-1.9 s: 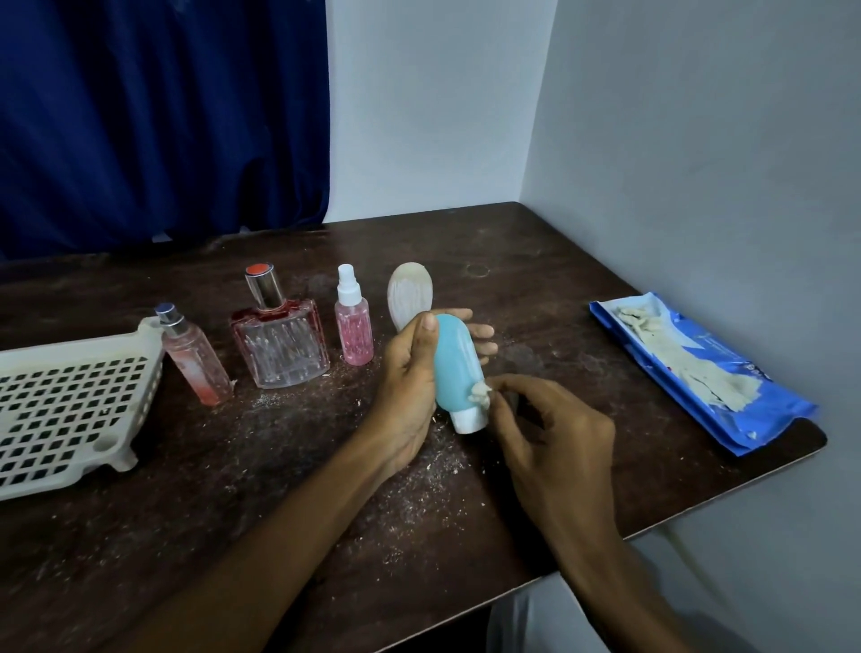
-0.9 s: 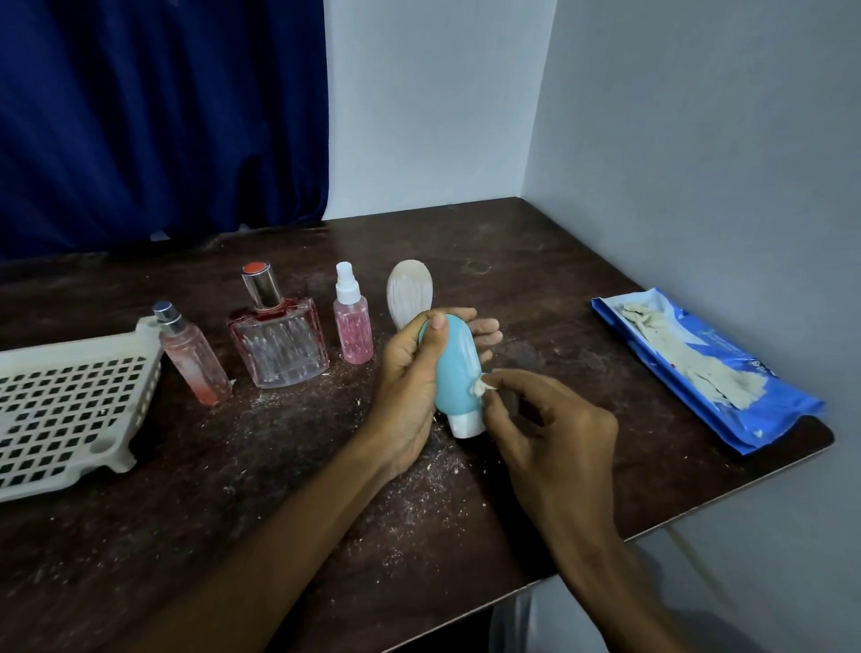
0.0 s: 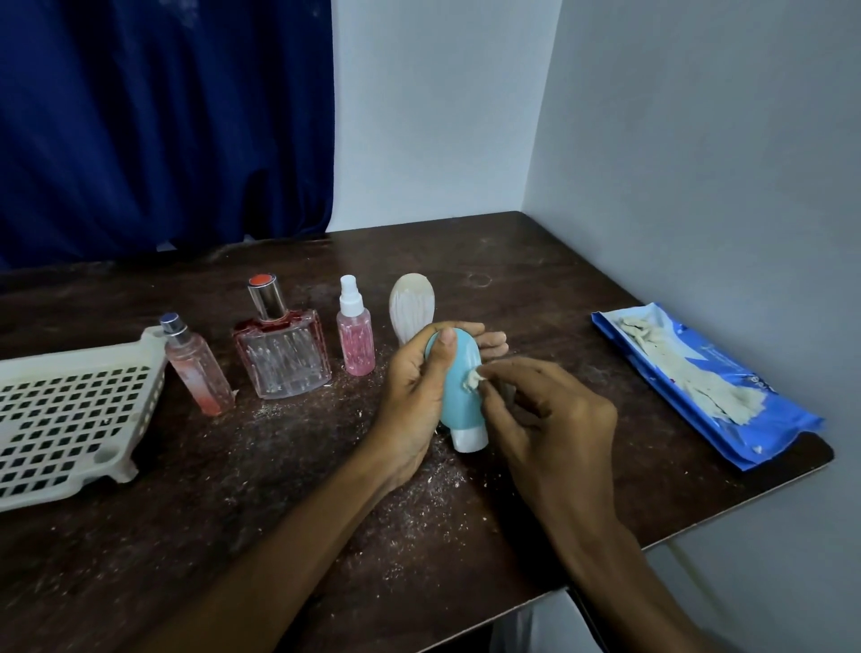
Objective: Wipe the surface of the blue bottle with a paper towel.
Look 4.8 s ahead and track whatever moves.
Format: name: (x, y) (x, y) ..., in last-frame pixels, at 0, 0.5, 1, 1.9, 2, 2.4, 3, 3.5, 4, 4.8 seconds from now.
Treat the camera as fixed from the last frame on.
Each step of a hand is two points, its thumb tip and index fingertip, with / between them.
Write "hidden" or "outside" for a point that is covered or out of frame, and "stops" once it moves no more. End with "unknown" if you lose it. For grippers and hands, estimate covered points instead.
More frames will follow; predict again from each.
light blue squeeze bottle: (460, 388) (460, 388) (465, 389) (465, 393) (456, 395) (437, 401) (441, 406) (460, 414) (454, 390) (343, 372)
crumpled white paper towel: (475, 378) (467, 381) (475, 371) (492, 400) (480, 408) (442, 424) (437, 396) (474, 379) (503, 403) (470, 412)
left hand: (448, 328)/(480, 332) (452, 328)/(483, 332) (456, 331)/(488, 332) (456, 333)/(491, 336) (449, 324)/(495, 342) (441, 332)/(475, 346) (401, 315)/(480, 354) (469, 347)/(496, 352) (464, 324)/(485, 321) (376, 391)/(326, 333)
right hand: (490, 388)/(485, 369) (484, 394)/(480, 368) (492, 377)/(487, 354) (506, 411)/(499, 390) (493, 417)/(486, 395) (458, 429)/(453, 406) (455, 405)/(446, 379) (489, 385)/(482, 360) (508, 409)/(504, 391) (474, 409)/(473, 397)

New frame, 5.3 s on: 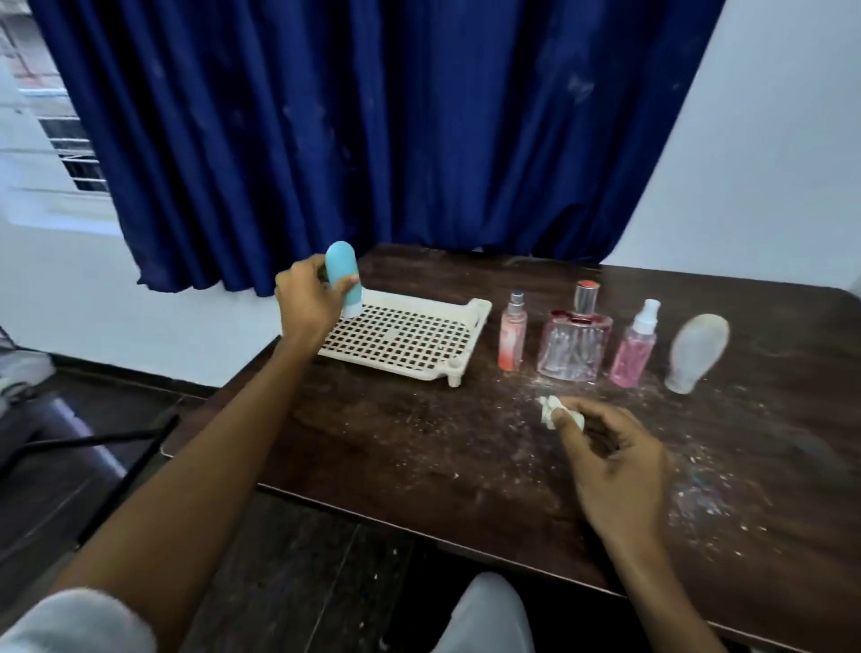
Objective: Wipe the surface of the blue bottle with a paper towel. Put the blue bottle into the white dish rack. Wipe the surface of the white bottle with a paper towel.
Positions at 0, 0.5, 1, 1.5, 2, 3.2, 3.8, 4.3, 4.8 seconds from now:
light blue squeeze bottle: (344, 279) (324, 289) (326, 286) (381, 300) stops
white squeeze bottle: (697, 353) (697, 353) (697, 353) (697, 353) (697, 353) (741, 428) (737, 427) stops
crumpled white paper towel: (558, 412) (561, 417) (567, 417) (781, 419) (855, 445) (855, 441) (799, 385) (772, 378) (772, 374)
left hand: (355, 271)/(334, 267) (336, 284)/(311, 283) (343, 282)/(302, 259) (672, 306)/(674, 291) (745, 353)/(703, 293) (757, 359)/(807, 384) (742, 357)/(793, 378) (736, 355)/(783, 380) (740, 364)/(789, 386)
right hand: (563, 411)/(566, 397) (561, 418)/(565, 401) (567, 416)/(570, 401) (792, 418)/(800, 406) outside outside (806, 397)/(802, 369) (772, 384)/(773, 368) (770, 389)/(766, 367)

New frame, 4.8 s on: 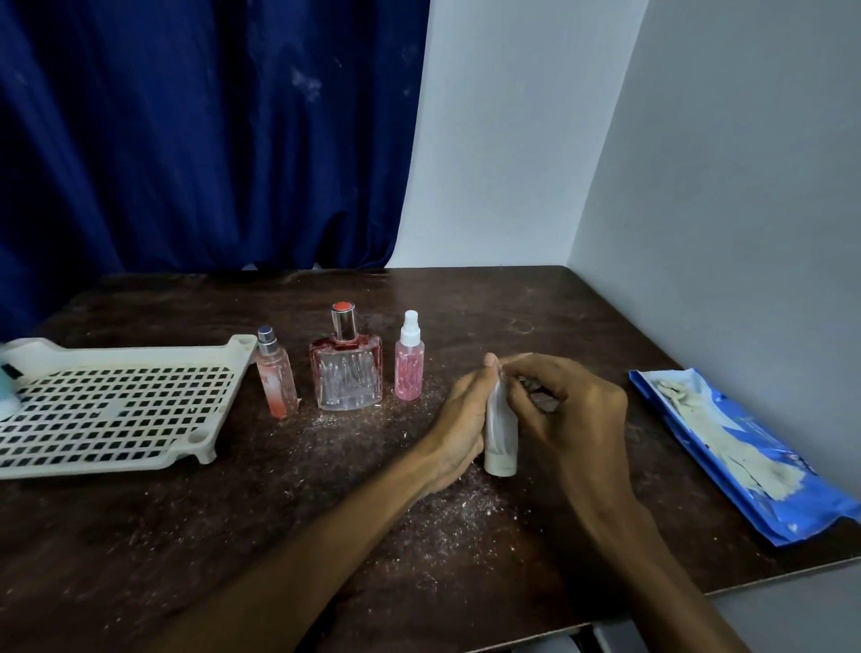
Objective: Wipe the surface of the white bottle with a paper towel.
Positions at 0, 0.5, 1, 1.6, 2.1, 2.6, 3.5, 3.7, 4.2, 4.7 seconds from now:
crumpled white paper towel: (509, 370) (521, 372) (534, 377) (551, 383) (526, 386) (516, 404) (518, 426) (517, 430) (512, 441) (508, 452)
right hand: (510, 384)/(503, 365) (524, 376)/(518, 362) (521, 378)/(515, 364) (550, 386)/(548, 359) (522, 388)/(520, 362) (512, 417)/(510, 393) (520, 438)/(518, 417) (510, 458)/(510, 434) (515, 461)/(517, 437) (506, 465)/(505, 444)

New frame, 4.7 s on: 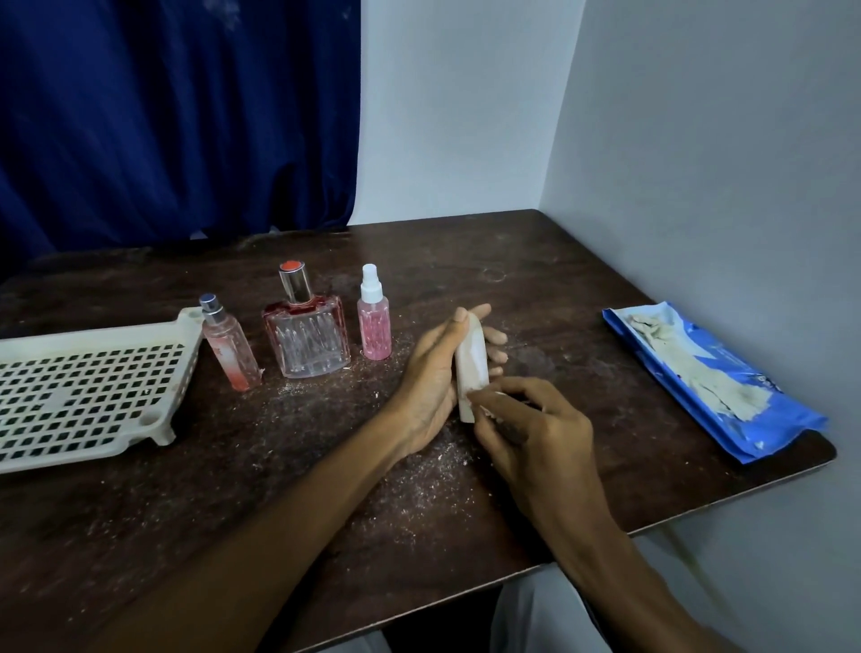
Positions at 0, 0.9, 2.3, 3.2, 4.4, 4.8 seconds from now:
crumpled white paper towel: (480, 401) (498, 373) (497, 365) (503, 348) (526, 373) (500, 344)
left hand: (463, 309)/(490, 310) (468, 312)/(501, 312) (479, 313)/(510, 309) (482, 320)/(513, 313) (472, 319)/(503, 327) (471, 318)/(500, 327)
right hand: (480, 414)/(477, 394) (494, 376)/(494, 355) (495, 368)/(495, 353) (497, 351)/(495, 333) (517, 367)/(516, 357) (501, 346)/(496, 330)

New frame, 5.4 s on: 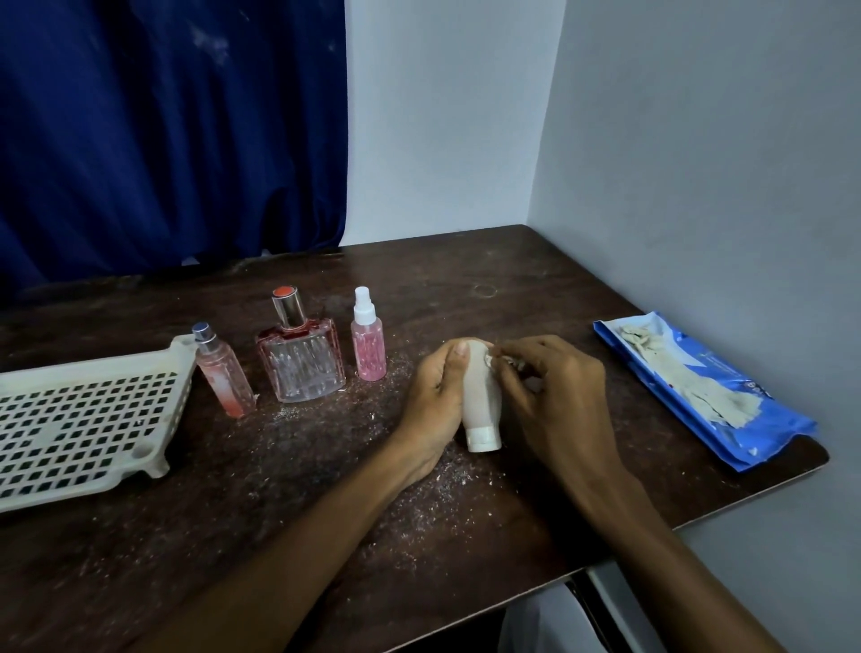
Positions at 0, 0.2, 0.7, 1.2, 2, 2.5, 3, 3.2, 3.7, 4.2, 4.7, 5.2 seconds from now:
white squeeze bottle: (479, 394) (472, 393) (470, 391) (468, 391) (459, 393) (454, 400) (457, 393) (460, 396) (463, 397) (468, 397) (462, 399) (461, 406)
crumpled white paper towel: (500, 361) (486, 378) (497, 393) (496, 396) (480, 424) (471, 397) hidden hidden hidden (494, 342) (526, 344) (471, 360)
left hand: (465, 340)/(492, 349) (458, 340)/(488, 349) (459, 337)/(485, 347) (451, 337)/(480, 346) (446, 341)/(479, 350) (447, 335)/(473, 365) (460, 335)/(476, 346) (466, 334)/(480, 350) (471, 339)/(494, 336) (463, 326)/(493, 347) (452, 331)/(491, 331) (460, 331)/(494, 354)
right hand: (502, 363)/(495, 345) (493, 385)/(484, 368) (502, 394)/(491, 373) (495, 396)/(488, 381) (481, 429)/(477, 412) (471, 406)/(471, 382) (467, 435)/(461, 418) (475, 450)/(468, 427) (477, 387)/(476, 362) (483, 334)/(478, 322) (527, 332)/(523, 326) (479, 366)/(471, 343)

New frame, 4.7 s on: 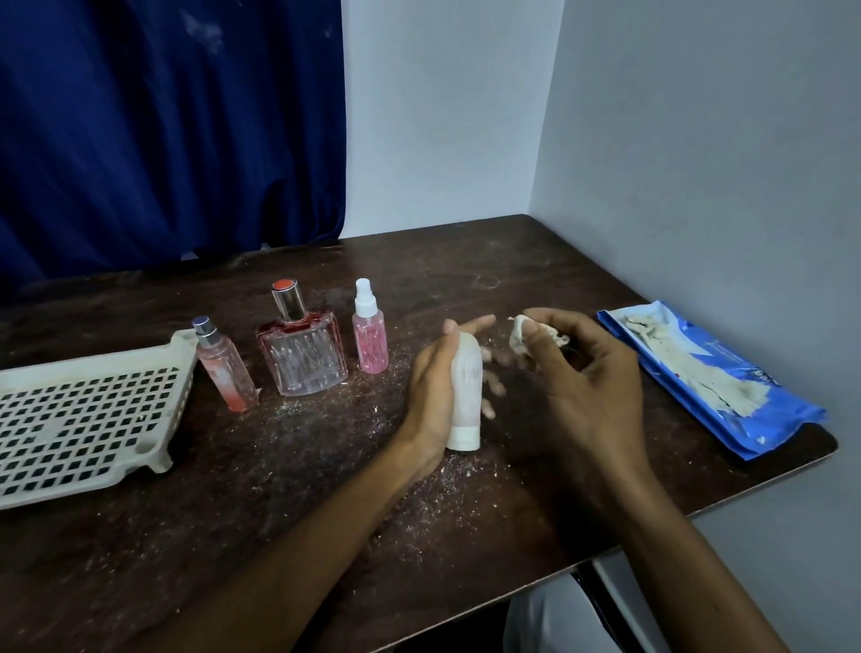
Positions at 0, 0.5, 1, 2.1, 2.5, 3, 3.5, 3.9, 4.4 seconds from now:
crumpled white paper towel: (530, 334) (474, 350) (483, 353) (517, 342) (493, 362) (498, 369) (488, 399) (475, 412) (479, 420)
left hand: (455, 322)/(494, 321) (463, 321)/(498, 345) (462, 325)/(499, 359) (452, 317)/(501, 353) (453, 320)/(480, 357) (454, 326)/(492, 360) (445, 322)/(486, 362) (438, 329)/(484, 364) (448, 322)/(487, 363)
right hand: (531, 322)/(527, 315) (483, 356)/(474, 333) (490, 360)/(484, 341) (513, 336)/(509, 322) (494, 365)/(487, 346) (499, 371)/(490, 353) (484, 407)/(478, 385) (477, 419)/(473, 401) (482, 430)/(476, 409)

